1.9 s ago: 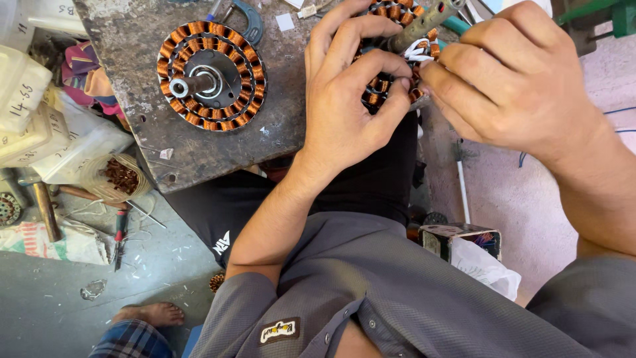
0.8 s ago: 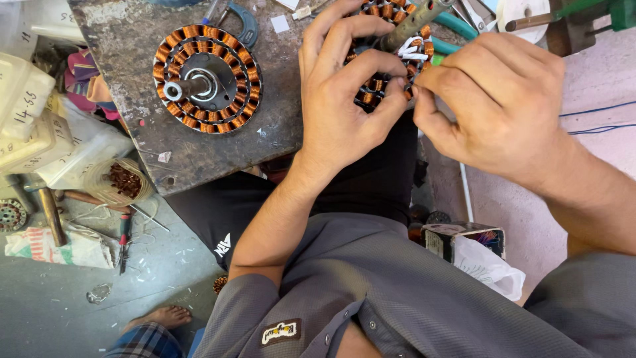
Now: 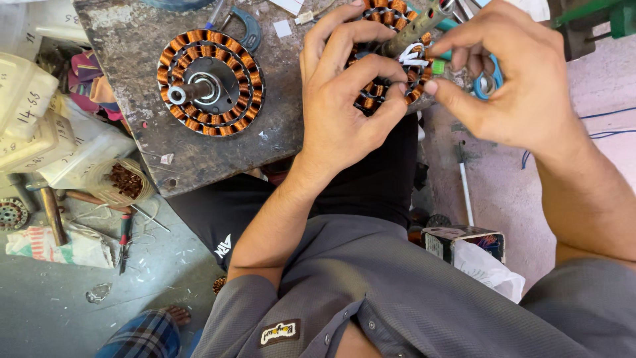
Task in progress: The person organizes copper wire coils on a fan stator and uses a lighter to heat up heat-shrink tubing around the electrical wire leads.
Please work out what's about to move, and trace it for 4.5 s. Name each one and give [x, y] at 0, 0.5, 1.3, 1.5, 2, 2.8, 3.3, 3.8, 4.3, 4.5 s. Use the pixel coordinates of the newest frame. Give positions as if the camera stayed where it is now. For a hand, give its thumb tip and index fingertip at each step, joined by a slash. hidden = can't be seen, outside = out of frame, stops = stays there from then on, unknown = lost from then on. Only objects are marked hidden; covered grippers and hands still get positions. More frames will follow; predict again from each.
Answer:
right hand: [431, 82]/[438, 56] [418, 88]/[429, 86] [431, 83]/[437, 80] [429, 83]/[430, 83] [441, 83]/[432, 81] [439, 79]/[427, 79] [450, 65]/[458, 55] [438, 89]/[438, 82] [459, 79]/[450, 68] [445, 89]/[437, 84]

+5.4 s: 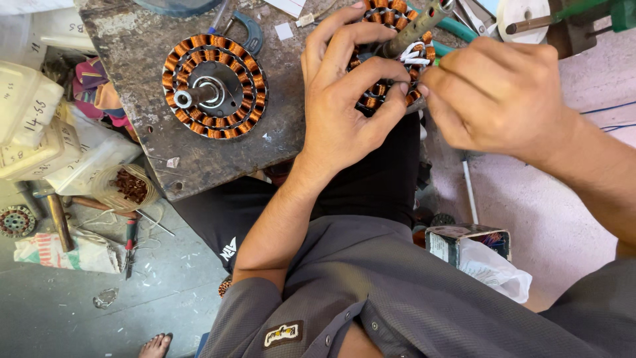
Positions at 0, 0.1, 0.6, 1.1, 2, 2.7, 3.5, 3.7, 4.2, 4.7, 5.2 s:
right hand: [433, 82]/[433, 79] [429, 85]/[429, 82] [443, 82]/[430, 75] [443, 75]/[441, 77] [450, 77]/[451, 65] [439, 72]/[437, 78] [443, 78]/[432, 69] [440, 77]/[437, 69] [453, 67]/[450, 59] [441, 80]/[438, 74] [454, 69]/[464, 68]

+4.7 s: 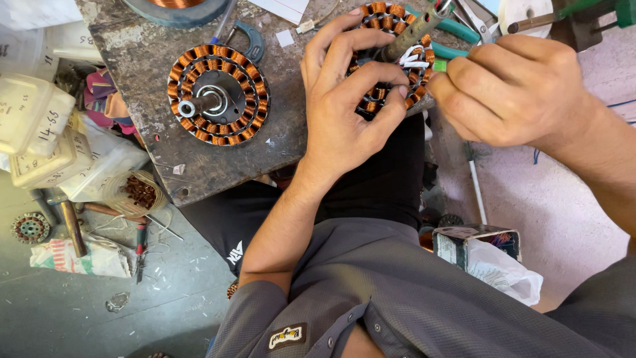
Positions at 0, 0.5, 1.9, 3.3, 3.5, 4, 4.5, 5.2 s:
right hand: [442, 81]/[438, 76] [455, 70]/[464, 69] [428, 86]/[413, 75] [406, 76]/[416, 73] [407, 73]/[421, 73] [405, 85]/[412, 75] [405, 81]/[410, 78] [418, 79]/[431, 74]

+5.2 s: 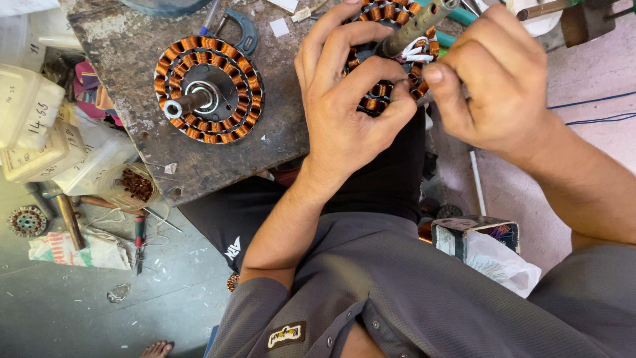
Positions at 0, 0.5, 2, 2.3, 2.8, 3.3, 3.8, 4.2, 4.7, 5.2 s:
copper-wound fan stator with white sleeved leads: [382, 55] [383, 56] [388, 59] [387, 58] [394, 57] [395, 59] [399, 58] [410, 57] [474, 54] [520, 37]
left hand: [397, 87]/[394, 83] [396, 86]/[395, 80] [400, 88]/[398, 83] [397, 88]/[398, 81] [400, 88]/[400, 82] [402, 89]/[402, 83] [401, 89]/[403, 82] [405, 91]/[406, 85] [447, 96]/[435, 73] [448, 97]/[442, 75]
right hand: [428, 71]/[443, 65] [426, 62]/[438, 62] [441, 66]/[445, 64] [431, 64]/[444, 65] [458, 71]/[472, 56] [435, 68]/[447, 61] [448, 61]/[470, 67] [494, 68]/[513, 73] [485, 89]/[501, 80] [441, 132]/[453, 125]

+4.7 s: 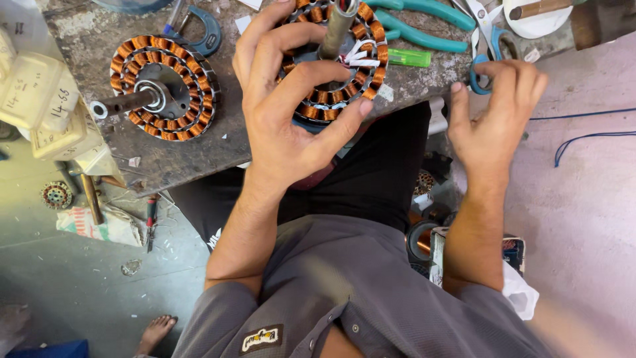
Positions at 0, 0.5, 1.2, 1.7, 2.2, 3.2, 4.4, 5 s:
copper-wound fan stator with white sleeved leads: [330, 61] [311, 62] [339, 11] stops
red-handled soldering electrode tool: hidden hidden hidden hidden hidden hidden [467, 85] [444, 88]
left hand: [365, 102]/[342, 77] [378, 102]/[351, 79] [383, 154]/[351, 163] [308, 137]/[265, 129] unknown
right hand: [458, 89]/[475, 79] [407, 136]/[420, 129] [367, 139]/[374, 131] [361, 109]/[371, 99] [368, 70]/[382, 61] [383, 80]/[398, 67] [438, 118]/[463, 86] [423, 121]/[437, 89]

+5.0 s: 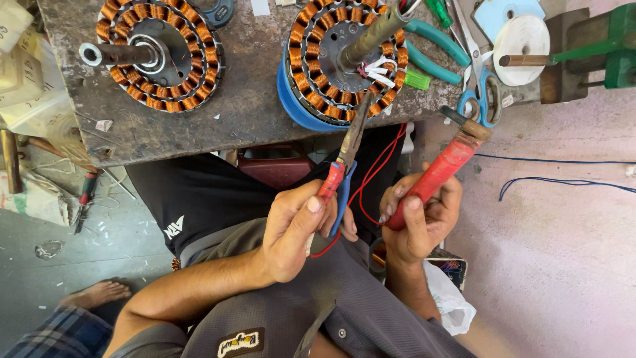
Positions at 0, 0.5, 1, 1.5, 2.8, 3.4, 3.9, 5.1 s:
red-handled soldering electrode tool: [440, 171] [432, 171] [421, 169] [411, 165] [447, 147] [461, 145] [440, 150] [470, 148]
right hand: [415, 200]/[431, 168] [410, 200]/[423, 170] [401, 202]/[411, 169] [397, 199]/[431, 156] [442, 179]/[473, 137] [450, 181]/[491, 145] [434, 179]/[465, 146] [455, 188]/[497, 152]

